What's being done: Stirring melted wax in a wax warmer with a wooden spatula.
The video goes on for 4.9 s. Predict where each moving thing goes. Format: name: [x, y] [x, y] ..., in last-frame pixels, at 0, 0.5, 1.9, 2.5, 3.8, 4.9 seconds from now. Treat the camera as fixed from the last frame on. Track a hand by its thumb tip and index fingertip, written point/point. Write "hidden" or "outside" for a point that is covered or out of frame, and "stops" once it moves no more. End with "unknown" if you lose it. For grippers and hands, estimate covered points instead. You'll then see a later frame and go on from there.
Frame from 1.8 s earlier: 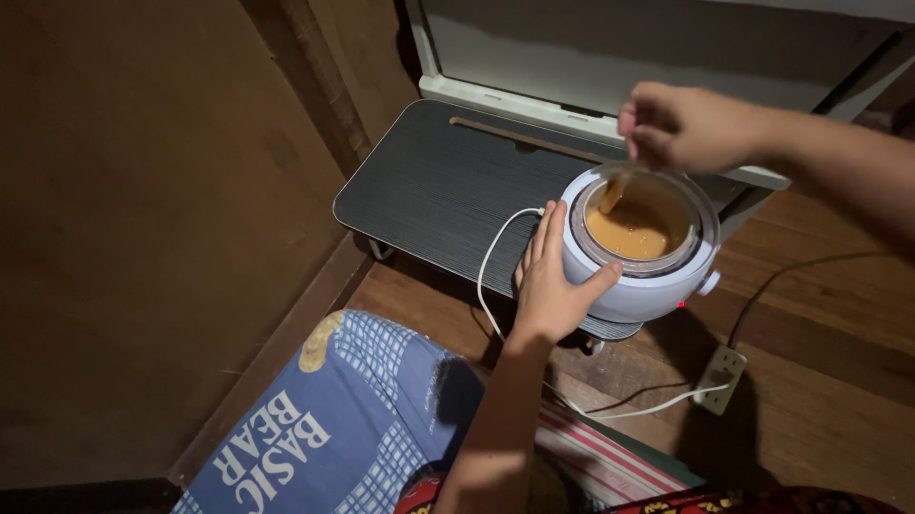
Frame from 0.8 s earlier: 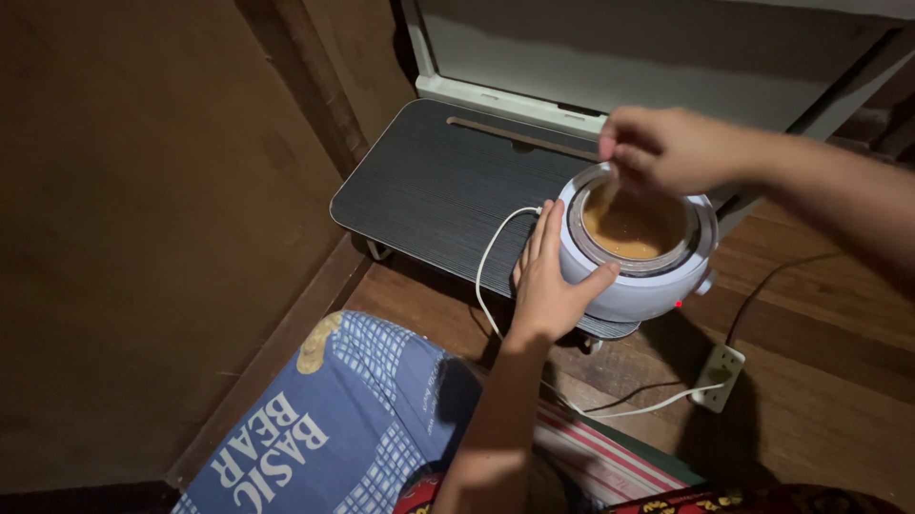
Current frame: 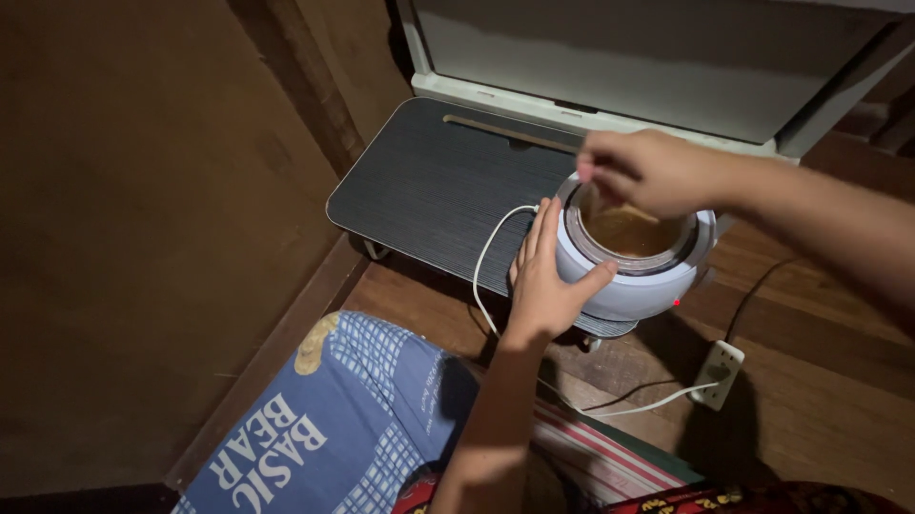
wooden wax spatula: [595, 201] [682, 202] [681, 202] [682, 210] [630, 219] [670, 201]
right hand: [595, 176]/[591, 177] [723, 179]/[714, 165] [716, 192]/[703, 186] [730, 189]/[703, 193] [666, 215]/[650, 206] [714, 190]/[699, 187]

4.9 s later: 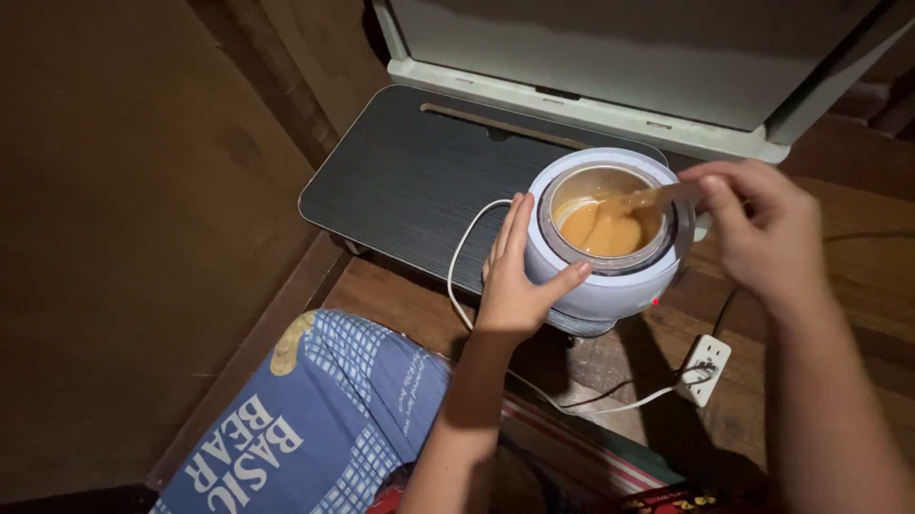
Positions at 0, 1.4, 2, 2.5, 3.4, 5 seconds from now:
wooden wax spatula: [655, 196] [708, 167] [661, 190] [649, 232] [718, 148] [634, 202]
right hand: [701, 183]/[686, 180] [816, 147]/[791, 151] [718, 182]/[703, 174] [684, 198]/[666, 206] [847, 139]/[811, 149] [685, 192]/[682, 193]

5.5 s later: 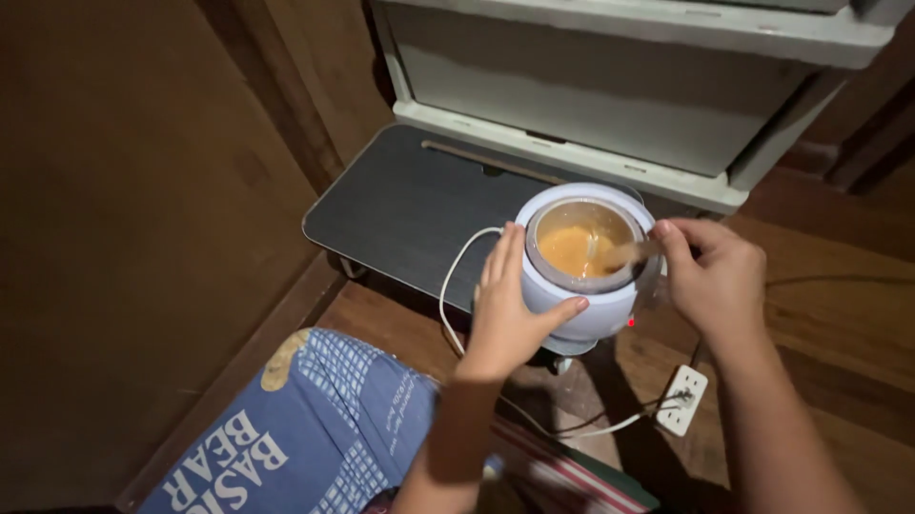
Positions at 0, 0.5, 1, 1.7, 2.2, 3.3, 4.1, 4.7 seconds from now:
wooden wax spatula: [632, 253] [640, 234] [671, 209] [605, 246] [634, 257] [625, 228] [608, 239] [634, 248]
right hand: [662, 228]/[663, 224] [709, 213]/[680, 227] [775, 191]/[739, 203] [639, 248]/[632, 239] [682, 226]/[659, 243] [690, 213]/[681, 213] [586, 210]/[606, 218] [696, 239]/[676, 248]

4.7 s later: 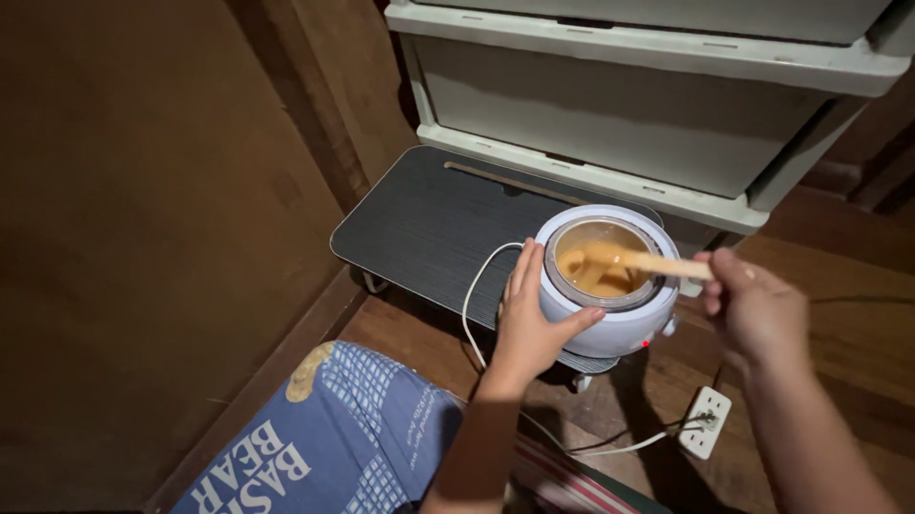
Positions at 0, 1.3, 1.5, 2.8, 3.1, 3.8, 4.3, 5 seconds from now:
wooden wax spatula: [655, 263] [619, 260] [599, 274] [654, 231] [647, 233] [622, 250] [619, 287] [663, 229]
left hand: [599, 316]/[534, 245] [596, 320]/[536, 246] [599, 320]/[539, 247] [581, 308]/[519, 243] [581, 308]/[520, 242] [581, 311]/[521, 244] [585, 317]/[530, 245] [585, 318]/[530, 246]
right hand: [717, 254]/[697, 263] [636, 272]/[636, 259] [621, 277]/[617, 268] [732, 237]/[705, 235] [725, 240]/[700, 237] [666, 260]/[662, 249] [654, 263]/[645, 268] [751, 232]/[717, 236]

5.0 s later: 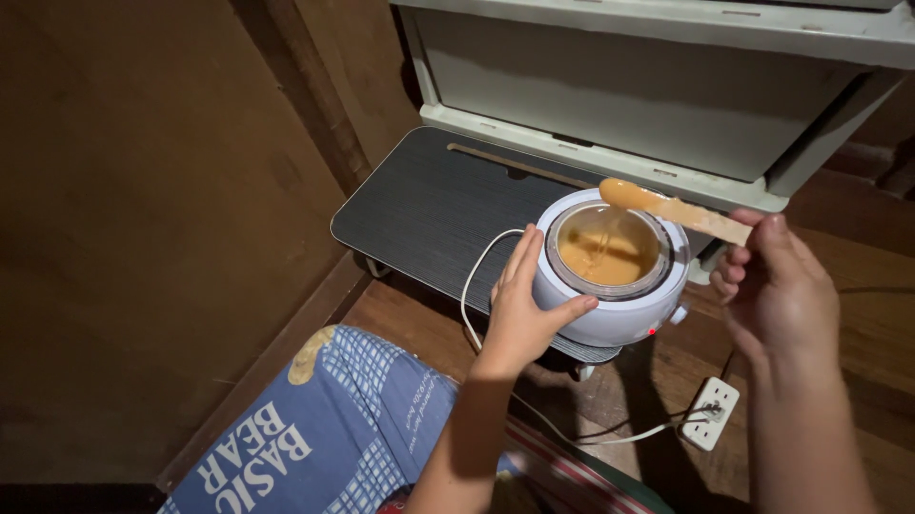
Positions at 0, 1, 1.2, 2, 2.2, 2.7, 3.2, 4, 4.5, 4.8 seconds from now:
wooden wax spatula: [679, 213] [691, 204] [690, 206] [688, 209] [689, 209] [687, 209] [686, 210] [638, 250] [620, 247] [621, 265]
right hand: [775, 216]/[737, 220] [802, 214]/[759, 214] [802, 214]/[758, 215] [798, 216]/[754, 216] [799, 215]/[755, 216] [796, 216]/[753, 217] [795, 217]/[751, 217] [647, 260]/[652, 239] [643, 260]/[643, 248] [654, 257]/[650, 249]

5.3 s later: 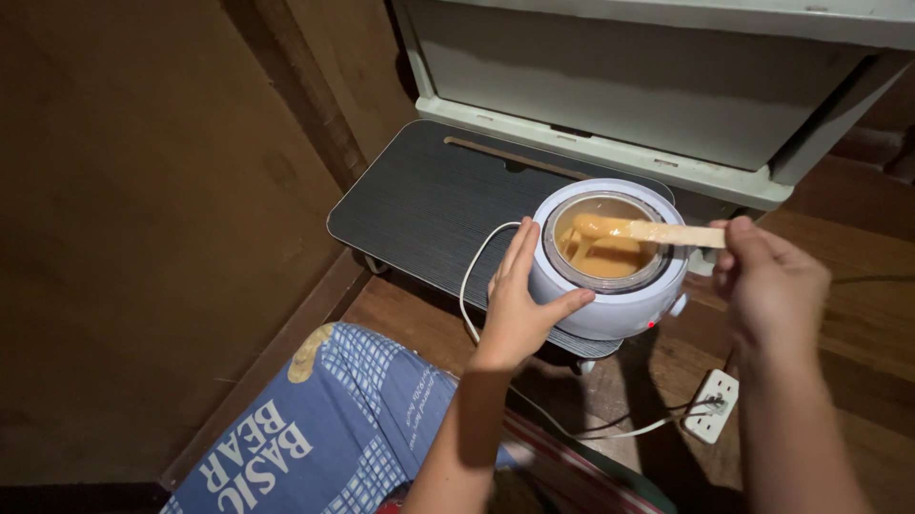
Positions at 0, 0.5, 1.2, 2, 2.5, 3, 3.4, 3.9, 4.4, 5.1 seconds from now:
wooden wax spatula: [653, 231] [688, 196] [688, 199] [664, 247] [656, 245] [655, 250] [644, 250] stops
right hand: [737, 220]/[712, 229] [791, 208]/[760, 210] [787, 209]/[759, 213] [694, 256]/[708, 243] [688, 255]/[700, 245] [691, 259]/[698, 250] [689, 263]/[694, 253] stops

